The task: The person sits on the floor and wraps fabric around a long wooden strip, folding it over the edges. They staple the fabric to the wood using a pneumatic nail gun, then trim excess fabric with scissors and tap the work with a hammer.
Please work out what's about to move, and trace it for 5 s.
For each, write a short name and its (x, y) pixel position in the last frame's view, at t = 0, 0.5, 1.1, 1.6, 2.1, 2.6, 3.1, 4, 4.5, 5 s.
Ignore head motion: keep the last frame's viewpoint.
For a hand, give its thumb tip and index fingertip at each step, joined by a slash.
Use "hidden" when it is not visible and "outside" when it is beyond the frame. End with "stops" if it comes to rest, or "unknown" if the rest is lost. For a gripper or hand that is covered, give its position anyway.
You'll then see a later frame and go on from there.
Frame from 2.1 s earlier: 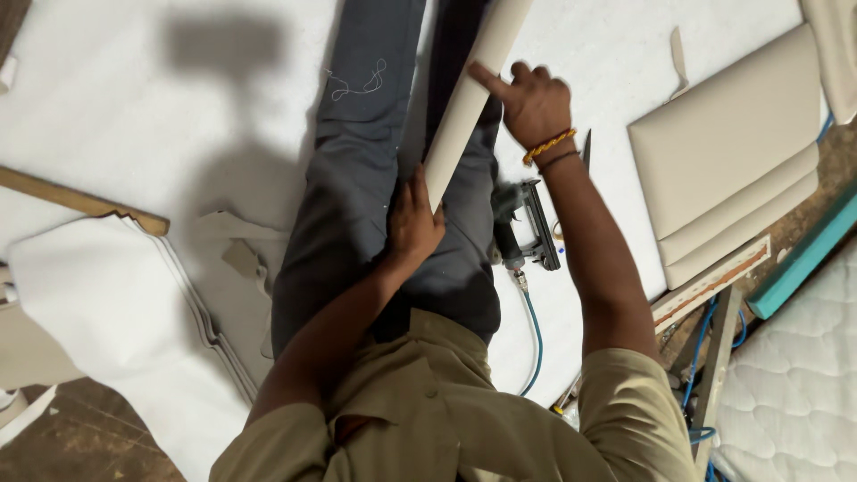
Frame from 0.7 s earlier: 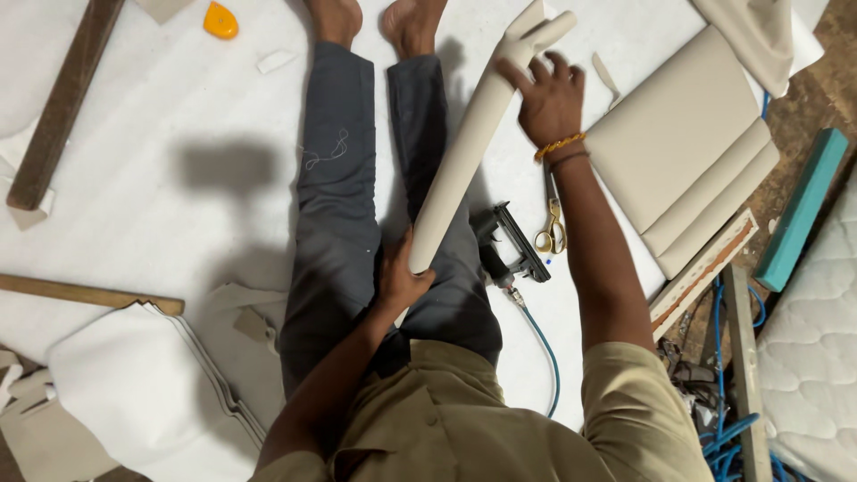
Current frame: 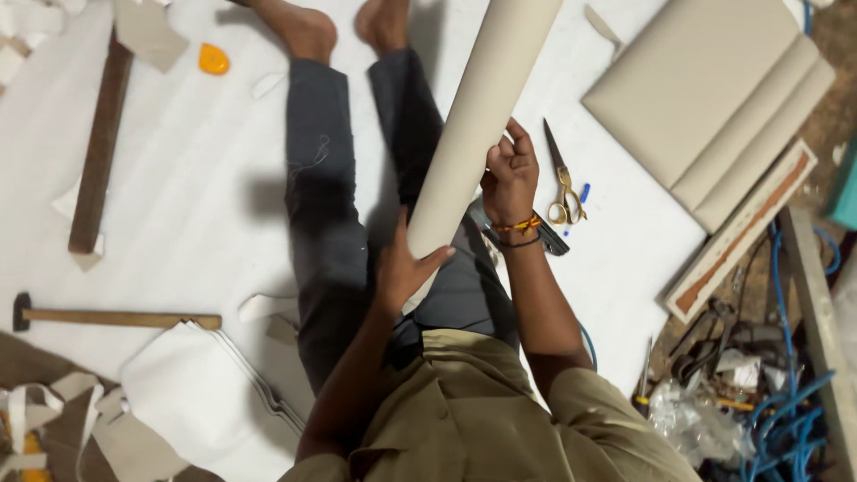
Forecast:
wooden strip wrapped in beige fabric: (478, 123) (475, 161) (474, 167) (478, 159) (473, 164) (477, 172) (456, 206) (488, 221) (496, 200) (476, 166)
left hand: (449, 252)/(405, 215) (454, 279)/(421, 272) (454, 280)/(423, 273) (455, 280)/(424, 274) (455, 280)/(422, 274) (453, 290)/(420, 277) (441, 334)/(434, 301) (467, 365)/(484, 350) (491, 369)/(502, 350) (466, 345)/(487, 327)
right hand: (486, 149)/(501, 119) (460, 225)/(432, 215) (509, 87)/(495, 81) (527, 73)/(514, 53) (502, 111)/(487, 77) (445, 272)/(419, 249) (458, 257)/(465, 228) (521, 225)/(494, 206) (522, 225)/(484, 223) (512, 243)/(479, 219)

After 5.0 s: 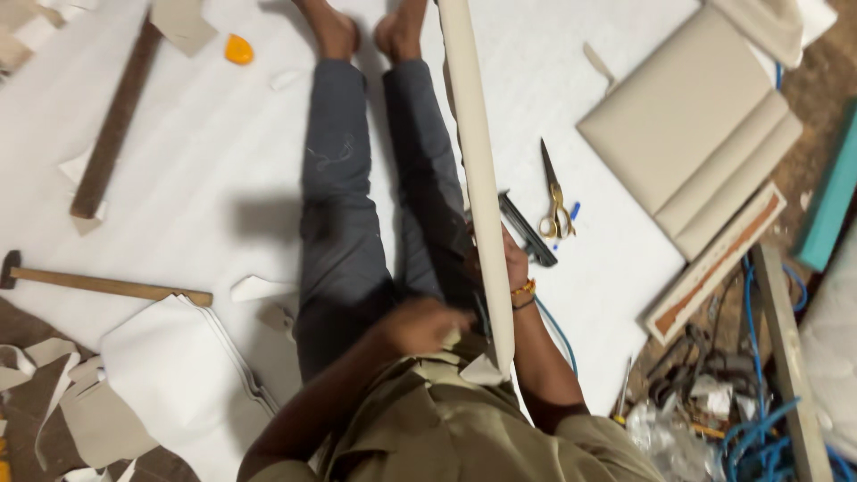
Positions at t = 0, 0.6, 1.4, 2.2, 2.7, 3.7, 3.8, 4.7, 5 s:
wooden strip wrapped in beige fabric: (478, 167) (330, 57) (315, 189) (291, 150) (247, 97) (312, 133) (326, 141) (385, 170) (381, 177)
gray pneumatic nail gun: (525, 233) (525, 233) (525, 233) (525, 233) (525, 233) (525, 233) (525, 233) (505, 225) (496, 222)
left hand: (455, 334)/(476, 319) outside (168, 86)/(284, 133) (205, 203)/(252, 96) (228, 110)/(227, 63) (255, 47)/(247, 75) (288, 54)/(279, 88) (373, 82)/(357, 90) (370, 78)/(354, 105)
right hand: (506, 241)/(477, 218) (401, 226)/(411, 181) (367, 252)/(383, 235) (366, 231)/(370, 205) (368, 225)/(372, 200) (374, 230)/(379, 208) (377, 232)/(384, 212) (475, 239)/(494, 223) (488, 239)/(512, 232)

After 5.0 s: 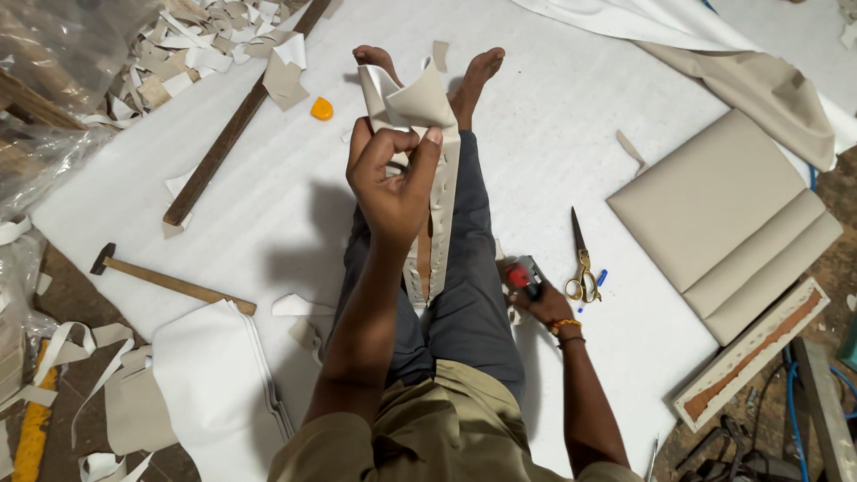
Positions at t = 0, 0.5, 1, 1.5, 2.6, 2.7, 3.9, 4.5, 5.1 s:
wooden strip wrapped in beige fabric: (431, 208) (445, 211) (445, 208) (448, 202) (439, 200) (440, 203) (308, 282) (267, 308) (277, 312)
gray pneumatic nail gun: (524, 281) (523, 288) (511, 274) (509, 261) (519, 269) (511, 253) (322, 242) (297, 264) (292, 269)
left hand: (435, 132)/(419, 150) (452, 166)/(437, 182) (461, 170)/(442, 188) (459, 161)/(443, 173) (428, 154)/(434, 139) (438, 148)/(452, 122) (241, 265)/(246, 246) (194, 328)/(191, 327) (200, 322)/(186, 309)
right hand: (515, 296)/(539, 293) (491, 298)/(526, 272) (498, 284)/(524, 260) (498, 285)/(524, 254) (507, 295)/(533, 275) (498, 279)/(528, 256) (343, 287)/(345, 272) (319, 310)/(321, 286) (314, 318)/(314, 288)

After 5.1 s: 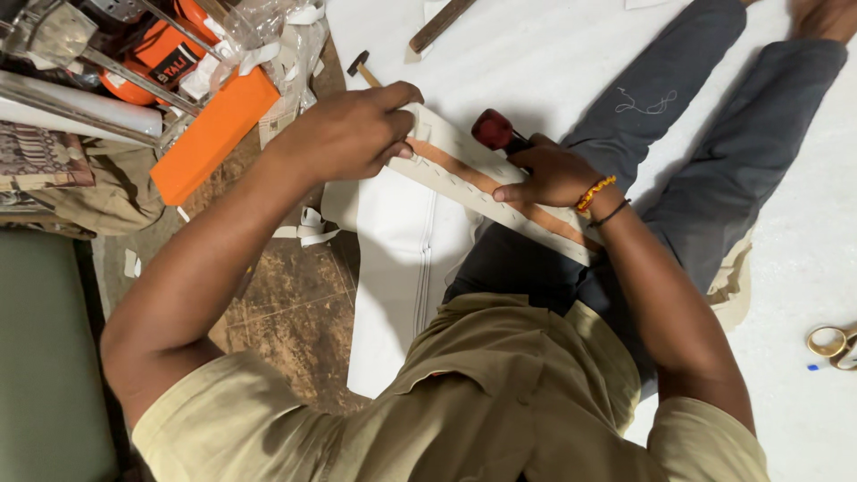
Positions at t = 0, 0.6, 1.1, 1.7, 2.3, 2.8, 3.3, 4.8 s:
wooden strip wrapped in beige fabric: (469, 174) (491, 139) (561, 174) (573, 178) (581, 184) (580, 183) (501, 171) outside
gray pneumatic nail gun: (501, 137) (561, 204) (599, 300) (596, 306) (600, 312) (603, 310) (826, 410) (720, 396)
left hand: (407, 149)/(401, 131) (460, 119)/(437, 93) (576, 147)/(551, 119) (604, 135)/(576, 119) (618, 122)/(584, 116) (623, 115)/(588, 101) (477, 155)/(464, 101) (828, 107)/(837, 26)
right hand: (497, 197)/(509, 167) (552, 232)/(557, 230) (568, 339)/(556, 339) (568, 346)/(557, 344) (575, 349)/(561, 362) (575, 346)/(568, 333) (773, 398)/(842, 413) (673, 174)/(703, 125)

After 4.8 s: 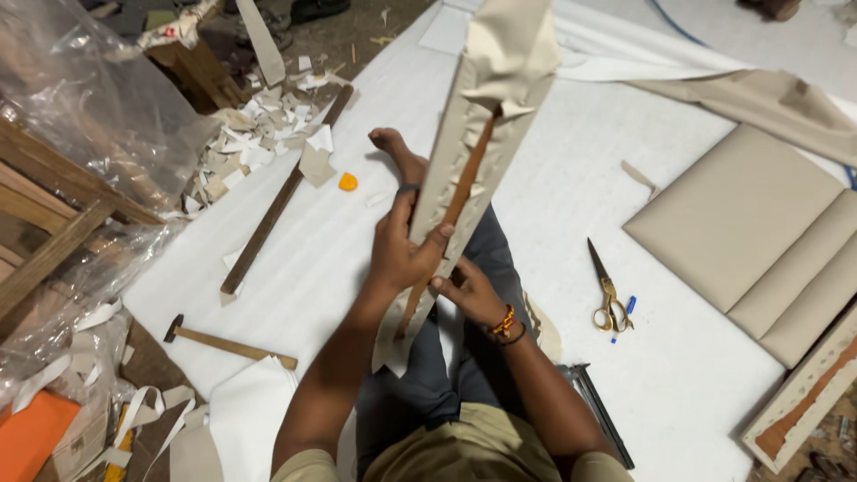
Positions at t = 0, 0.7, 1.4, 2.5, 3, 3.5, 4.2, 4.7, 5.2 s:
wooden strip wrapped in beige fabric: (462, 181) (449, 201) (394, 264) hidden (445, 266) (452, 275) (475, 277) (464, 273) (459, 267)
brass-handled scissors: (607, 291) (607, 291) (607, 291) (615, 301) (612, 298) (609, 317) (571, 373) (559, 365) (552, 349)
left hand: (448, 223)/(427, 195) (435, 144)/(440, 104) (302, 257)/(295, 187) unknown
right hand: (434, 283)/(431, 251) (455, 274)/(452, 248) (445, 308)/(442, 286) (616, 332)/(624, 326) (607, 325)/(614, 330) (595, 344)/(598, 355) (526, 414)/(548, 406) (523, 390)/(538, 389) (516, 377)/(535, 375)

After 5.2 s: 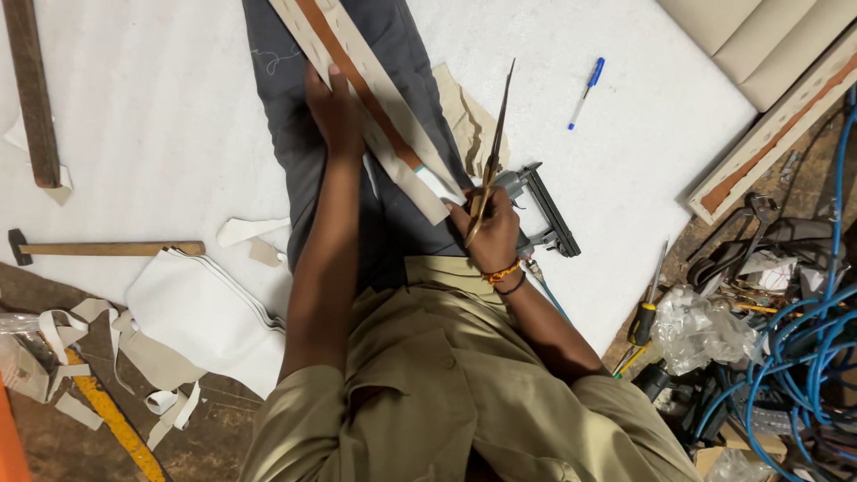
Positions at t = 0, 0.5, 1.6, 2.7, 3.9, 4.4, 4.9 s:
wooden strip wrapped in beige fabric: (348, 67) (326, 81) (370, 117) (366, 104) (368, 94) (379, 96) (385, 86)
brass-handled scissors: (491, 163) (488, 177) (511, 289) (492, 255) (522, 224) (500, 185) (504, 173)
left hand: (331, 67)/(330, 49) (356, 110)/(315, 88) (437, 218)/(441, 217) (445, 219)/(450, 214) (481, 141)/(475, 135) (503, 138)/(496, 130) (508, 82)/(501, 76)
right hand: (452, 203)/(474, 195) (454, 205)/(478, 198) (544, 317)/(520, 330) (506, 279)/(505, 303) (530, 262)/(557, 250) (520, 209)/(550, 204) (529, 190)/(555, 192)

